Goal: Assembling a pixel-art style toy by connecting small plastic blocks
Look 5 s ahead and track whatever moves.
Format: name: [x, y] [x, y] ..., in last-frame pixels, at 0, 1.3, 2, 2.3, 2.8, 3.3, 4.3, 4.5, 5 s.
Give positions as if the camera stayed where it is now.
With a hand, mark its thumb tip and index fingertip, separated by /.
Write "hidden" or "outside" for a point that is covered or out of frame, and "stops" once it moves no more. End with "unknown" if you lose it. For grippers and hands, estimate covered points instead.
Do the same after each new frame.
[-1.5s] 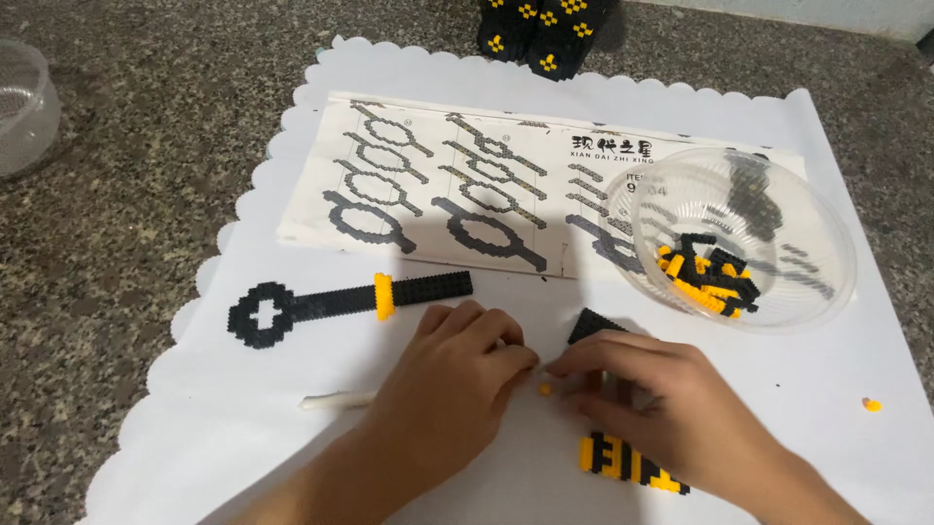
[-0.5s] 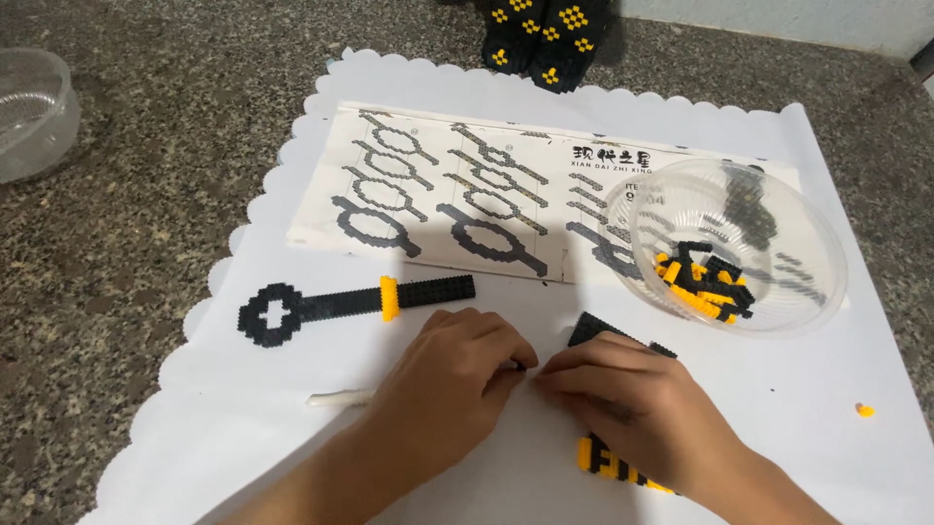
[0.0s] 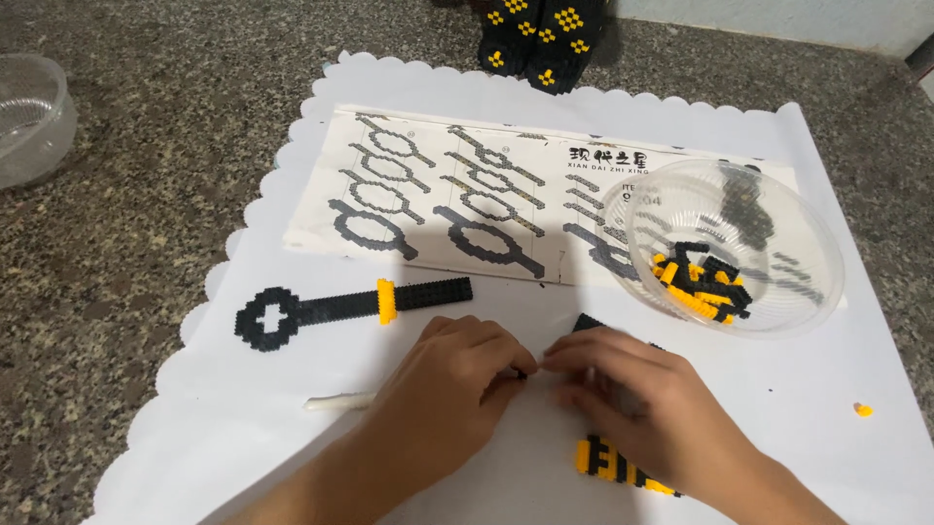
tiny black block: [520, 373] [521, 373] [522, 378] [531, 379] hidden hidden hidden [524, 349] hidden
left hand: [515, 377]/[529, 372] [515, 377]/[527, 374] [515, 383]/[532, 375] [523, 389]/[540, 370] [538, 387]/[546, 380] [529, 364]/[524, 356] [504, 326]/[508, 317] [517, 350]/[531, 343] [540, 379]/[537, 376]
right hand: [567, 391]/[544, 373] [582, 418]/[552, 406] [568, 397]/[555, 393] [575, 401]/[559, 383] [575, 397]/[562, 375] [572, 397]/[562, 367] [572, 385]/[566, 375] [574, 385]/[566, 355] [575, 389]/[566, 351]

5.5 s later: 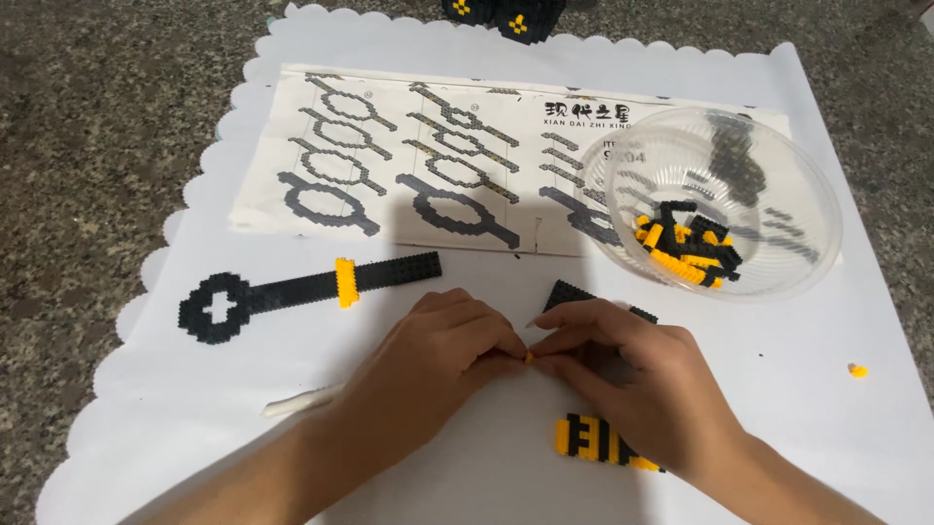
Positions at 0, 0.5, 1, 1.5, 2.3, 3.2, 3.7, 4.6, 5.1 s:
small white mallet: [306, 400] [306, 400] [306, 400] [306, 400] [346, 391] [436, 371] [527, 354] [339, 323] [339, 323]
tiny yellow block: [528, 357] [531, 358] [530, 355] [530, 357] hidden [530, 361] [530, 364] [545, 350] [544, 344]
tiny black block: hidden hidden hidden hidden hidden [520, 359] [522, 365] [534, 349] [533, 341]
left hand: [520, 359]/[514, 359] [522, 362]/[517, 360] [522, 359]/[520, 351] [522, 360]/[518, 358] [516, 361]/[512, 366] [437, 378]/[441, 365] [510, 371]/[499, 374] [542, 373]/[550, 323] [529, 315]/[533, 316]
right hand: [559, 366]/[543, 325] [559, 367]/[543, 324] [554, 366]/[541, 325] [558, 368]/[540, 324] [560, 369]/[540, 324] [547, 368]/[556, 332] [547, 371]/[560, 332] [562, 353]/[579, 313] [604, 493]/[571, 413]

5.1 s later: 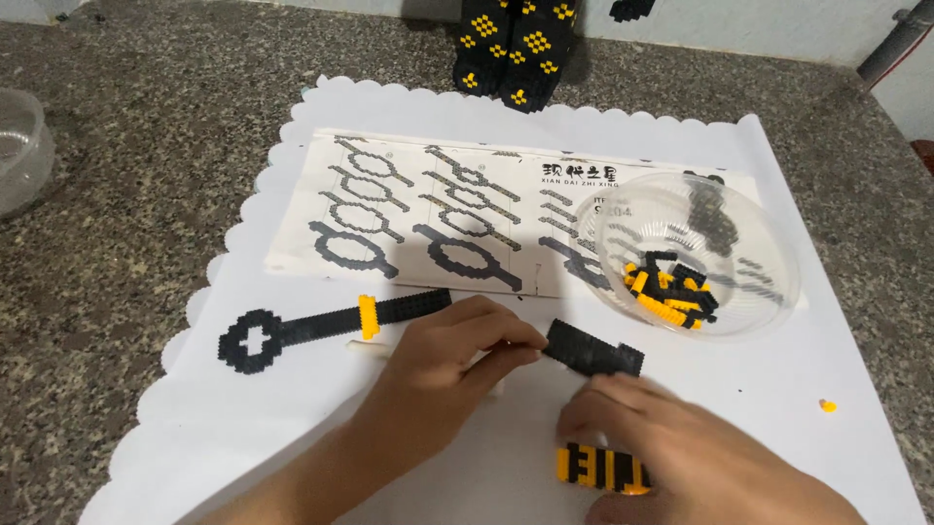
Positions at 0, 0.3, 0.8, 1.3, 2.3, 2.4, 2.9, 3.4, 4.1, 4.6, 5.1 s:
black and yellow lettered block plate: [603, 468] [602, 451] [599, 401] [602, 399] [596, 393] [593, 394] [590, 394] [589, 394] [598, 390] [598, 396] [584, 408]
tiny yellow block: [544, 377] [544, 373] [557, 382] [562, 379] [565, 386] [566, 388] [565, 390] [566, 391] [557, 397] [552, 400] [537, 397]
tiny black block: [534, 375] [533, 370] hidden hidden hidden hidden hidden hidden hidden [543, 399] [530, 398]
left hand: [532, 351]/[535, 352] [541, 378]/[557, 364] [551, 380]/[576, 351] [552, 381]/[564, 368] [549, 385]/[566, 367] [550, 384]/[569, 369] [549, 390]/[565, 379] [552, 390]/[563, 380] [547, 391]/[559, 382] [545, 398]/[558, 389] [536, 424]/[543, 363]
right hand: [599, 517]/[569, 442] [589, 421]/[561, 432] [593, 378]/[559, 380] [593, 381]/[557, 349] [579, 412]/[545, 364] [582, 412]/[542, 377] [585, 409]/[540, 369] [583, 408]/[536, 370] [578, 419]/[550, 357] [571, 418]/[547, 353] [567, 428]/[541, 375]

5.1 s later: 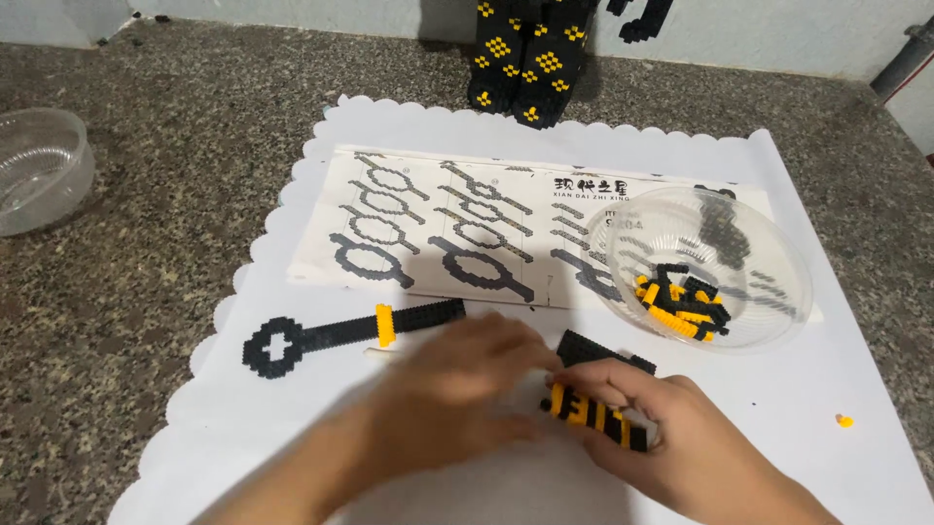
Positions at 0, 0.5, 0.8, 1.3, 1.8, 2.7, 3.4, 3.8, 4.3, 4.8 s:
black and yellow lettered block plate: [598, 417] [590, 401] [599, 403] [592, 408] [612, 394] [599, 365] [585, 360] [584, 357] [599, 390] [604, 394]
small white mallet: [382, 351] [543, 351] [556, 382] [563, 371] [538, 429] stops
clear plastic bowl of blocks: [705, 270] [705, 270] [705, 270] [705, 270] [705, 270] [705, 270] [705, 270] [740, 252] [738, 268] [728, 272]
left hand: [551, 430]/[558, 371] [534, 369]/[530, 372] [542, 398]/[548, 388] [554, 377]/[537, 388] [572, 413]/[566, 362] [561, 384]/[566, 314] [542, 365]/[555, 329] [539, 363]/[551, 328] [558, 382]/[565, 366] [561, 387]/[570, 369]
right hand: [581, 436]/[556, 384] [575, 410]/[569, 394] [573, 413]/[566, 400] [574, 412]/[583, 419] [613, 401]/[603, 379] [585, 391]/[587, 329] [784, 262]/[796, 237] [765, 277]/[789, 254] [703, 332]/[699, 275] [674, 312]/[655, 280]

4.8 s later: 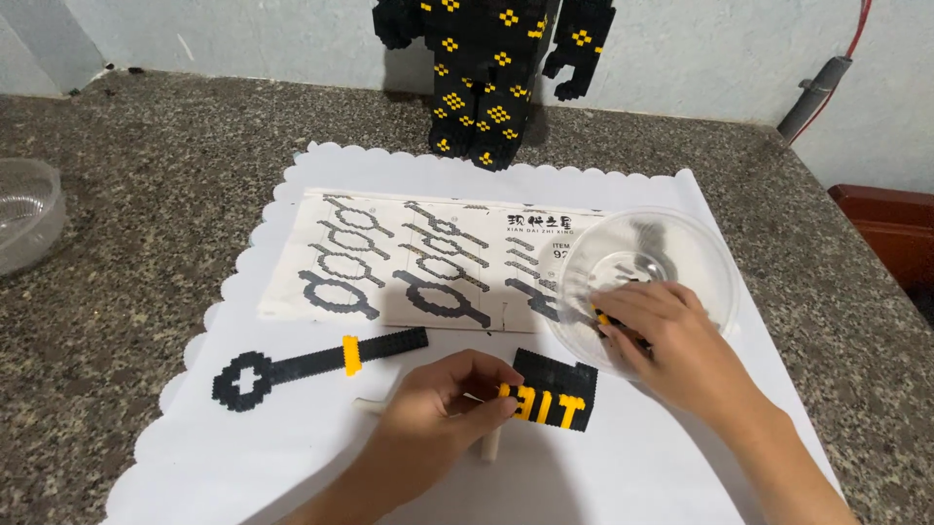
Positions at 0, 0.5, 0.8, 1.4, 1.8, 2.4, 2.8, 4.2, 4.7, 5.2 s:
black and yellow lettered block plate: [547, 407] [546, 407] [548, 407] [542, 402] [541, 402] [541, 403] [540, 403] [542, 444] [551, 437] [560, 439]
left hand: [510, 403]/[518, 386] [510, 402]/[516, 385] [509, 402]/[517, 386] [508, 397]/[514, 385] [506, 395]/[512, 383] [506, 398]/[512, 383] [505, 397]/[511, 383] [514, 421]/[520, 403] [515, 416]/[507, 391] [518, 426]/[541, 394]
right hand: [609, 331]/[592, 304] [620, 329]/[608, 304] [629, 330]/[614, 308] [629, 332]/[609, 313] [620, 334]/[604, 316] [636, 323]/[617, 301] [613, 338]/[592, 316] [536, 408]/[523, 399] [529, 405]/[520, 381] [539, 409]/[531, 362]

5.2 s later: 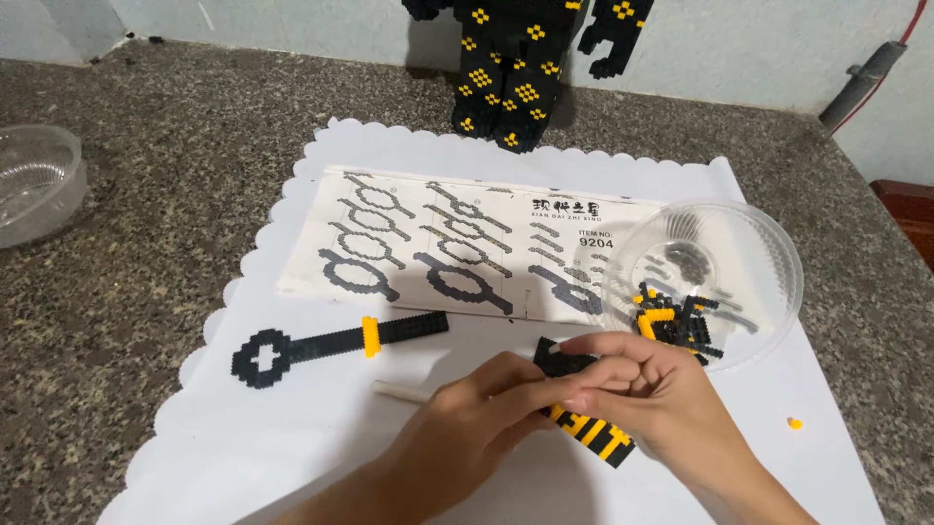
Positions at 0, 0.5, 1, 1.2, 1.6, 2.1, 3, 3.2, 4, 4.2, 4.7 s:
black and yellow lettered block plate: [591, 432] [592, 435] [571, 412] [592, 416] [595, 407] [593, 408] [591, 408] [590, 407] [590, 410] stops
left hand: [549, 417]/[577, 385] [554, 417]/[544, 411] [535, 400]/[537, 391] [527, 391]/[529, 388] [534, 403]/[539, 394] [527, 392]/[544, 386] [530, 407]/[528, 409] [529, 407]/[527, 409] [531, 408]/[537, 402] [541, 421]/[547, 410] [532, 422]/[543, 416]
right hand: [567, 399]/[559, 351] [560, 408]/[560, 336] [561, 431]/[540, 364] [567, 433]/[553, 395] [574, 412]/[550, 397] [577, 409]/[542, 392] [578, 411]/[552, 394] [579, 411]/[552, 394] [575, 424]/[551, 401] [570, 427]/[550, 421] [569, 424]/[557, 419]

